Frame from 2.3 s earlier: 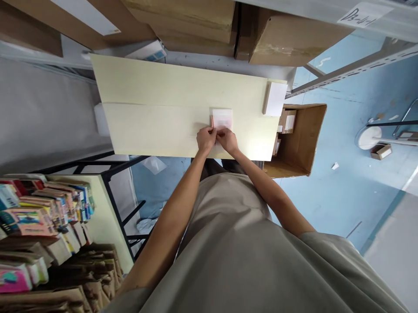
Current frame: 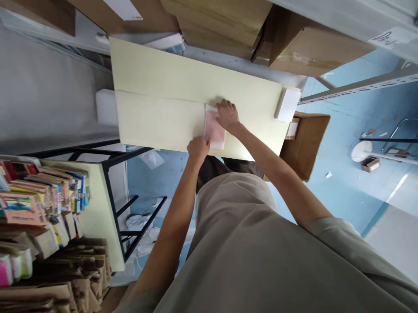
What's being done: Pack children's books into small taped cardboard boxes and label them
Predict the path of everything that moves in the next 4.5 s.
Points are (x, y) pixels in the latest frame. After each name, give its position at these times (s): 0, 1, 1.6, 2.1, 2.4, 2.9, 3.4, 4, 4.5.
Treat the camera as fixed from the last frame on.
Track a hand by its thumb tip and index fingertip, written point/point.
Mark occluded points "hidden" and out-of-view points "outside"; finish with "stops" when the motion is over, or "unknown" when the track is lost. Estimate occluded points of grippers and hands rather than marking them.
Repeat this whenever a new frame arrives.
yellow and black utility knife: hidden outside (247, 70) (218, 133) (215, 128) (206, 116) (205, 119) (201, 147) (213, 150)
left hand: (210, 138)/(205, 139) outside (241, 75)/(240, 82) (201, 137)/(206, 132) (201, 138)/(208, 133) (194, 124)/(206, 112) (195, 125)/(205, 116) (204, 132)/(207, 114) (199, 131)/(207, 112)
right hand: (218, 117)/(215, 109) outside (247, 100)/(245, 73) (216, 141)/(221, 134) (212, 136)/(218, 129) (208, 125)/(212, 112) (208, 131)/(210, 117) (208, 161)/(206, 145) (218, 161)/(221, 142)

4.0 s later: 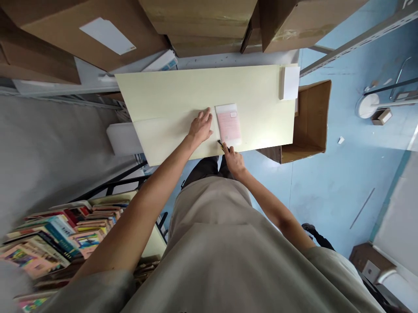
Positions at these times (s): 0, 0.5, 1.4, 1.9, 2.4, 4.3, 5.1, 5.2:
small pink children's book: (229, 125) (229, 125) (229, 125) (228, 124) (238, 114) (163, 127) (143, 101) (143, 103)
translucent white wrapping sheet: (229, 125) (229, 125) (229, 125) (228, 124) (237, 114) (164, 127) (143, 101) (143, 103)
yellow and black utility knife: (221, 145) (238, 143) outside outside stops
left hand: (218, 131)/(215, 115) (214, 132)/(216, 113) (215, 99)/(212, 83) (226, 137)/(221, 129) unknown
right hand: (230, 157)/(223, 144) (242, 153)/(239, 135) outside (235, 127)/(235, 125) (241, 116)/(234, 111) (163, 121)/(176, 129) (160, 106)/(164, 109) (166, 105)/(169, 105)

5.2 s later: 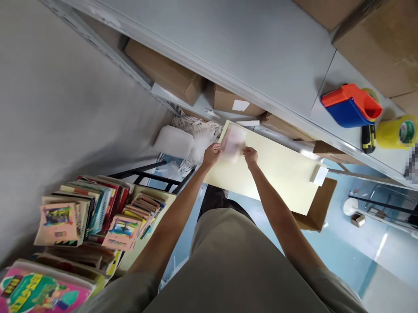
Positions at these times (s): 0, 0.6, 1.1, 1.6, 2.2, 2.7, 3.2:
small cardboard box with white label: hidden hidden outside outside outside outside (261, 259)
left hand: (221, 151)/(222, 147) (203, 222)/(199, 211) outside outside outside outside (227, 294)/(219, 264)
right hand: (243, 149)/(242, 149) (235, 192)/(233, 185) outside/(154, 305) outside outside outside (311, 281)/(319, 247)

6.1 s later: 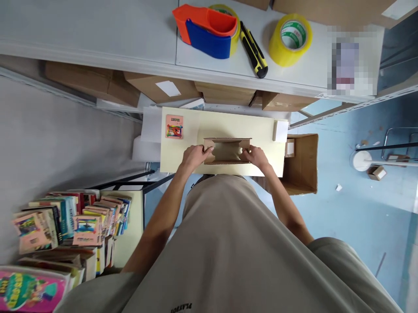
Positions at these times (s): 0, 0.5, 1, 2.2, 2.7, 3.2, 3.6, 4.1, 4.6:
small cardboard box with white label: (227, 150) (225, 151) (226, 147) (226, 148) (225, 148) (218, 147) stops
orange and blue tape dispenser: (208, 31) (208, 31) (208, 31) (208, 31) (208, 31) (207, 36) (205, 37) (209, 133) (202, 155)
left hand: (213, 148)/(206, 155) (206, 145)/(203, 148) (208, 148)/(204, 149) (207, 146)/(208, 145) (204, 141)/(206, 140) (186, 64)/(198, 56) (184, 86)/(191, 83) (201, 156)/(199, 155) (171, 162)/(167, 140)
right hand: (242, 150)/(244, 151) (243, 145)/(245, 151) (243, 150)/(244, 154) (243, 149)/(241, 144) (246, 144)/(243, 140) (213, 52)/(214, 26) (210, 54)/(216, 35) (201, 150)/(209, 143) (198, 172)/(209, 161)

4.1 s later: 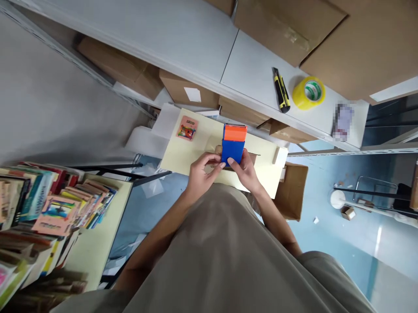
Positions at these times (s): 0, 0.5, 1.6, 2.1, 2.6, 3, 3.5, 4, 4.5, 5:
small cardboard box with white label: (221, 154) (221, 154) (221, 154) (221, 154) (221, 154) (221, 154) (221, 154) (221, 154) (208, 154) (208, 153)
orange and blue tape dispenser: (233, 144) (224, 162) (222, 168) (219, 169) (219, 176) (242, 169) (236, 162) (236, 162) (232, 161) (231, 160)
left hand: (226, 163)/(221, 161) (206, 162)/(204, 142) (205, 172)/(206, 160) (201, 170)/(204, 161) (203, 160)/(204, 164) (204, 154)/(203, 160) (215, 152)/(211, 160) (213, 155)/(210, 157) (224, 171)/(221, 154) (226, 172)/(224, 140)
right hand: (228, 157)/(230, 153) (221, 176)/(228, 168) (221, 186)/(228, 175) (217, 185)/(224, 173) (212, 183)/(228, 180) (227, 170)/(250, 176) (224, 162)/(243, 167) (225, 163)/(242, 168) (222, 161)/(239, 166) (219, 161)/(238, 163)

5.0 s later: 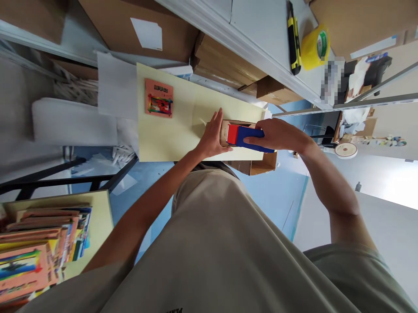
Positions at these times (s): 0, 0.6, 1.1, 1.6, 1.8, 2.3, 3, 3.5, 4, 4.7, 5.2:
small cardboard box with white label: (229, 135) (230, 135) (234, 136) (233, 136) (231, 135) (227, 134) (228, 133) (234, 134) (234, 134) (232, 132) (239, 126)
orange and blue tape dispenser: (248, 137) (248, 135) (268, 138) (282, 136) (273, 137) (256, 139) (257, 133) (266, 73) (253, 14) (257, 7) (257, 7)
left hand: (237, 149)/(225, 113) (227, 142)/(228, 133) (225, 142)/(225, 134) (223, 141)/(222, 129) (225, 140)/(219, 128) (233, 144)/(218, 128) (237, 144)/(221, 127) (280, 111)/(289, 88) (252, 104)/(247, 77) (227, 132)/(216, 134) (226, 130)/(220, 129)
right hand: (241, 141)/(255, 139) (240, 140)/(255, 138) (263, 144)/(278, 143) (279, 138)/(287, 138) (273, 141)/(278, 141) (261, 140)/(261, 139) (261, 136)/(263, 138) (285, 94)/(281, 83) (273, 35)/(277, 2) (245, 134)/(254, 129) (265, 137)/(257, 131)

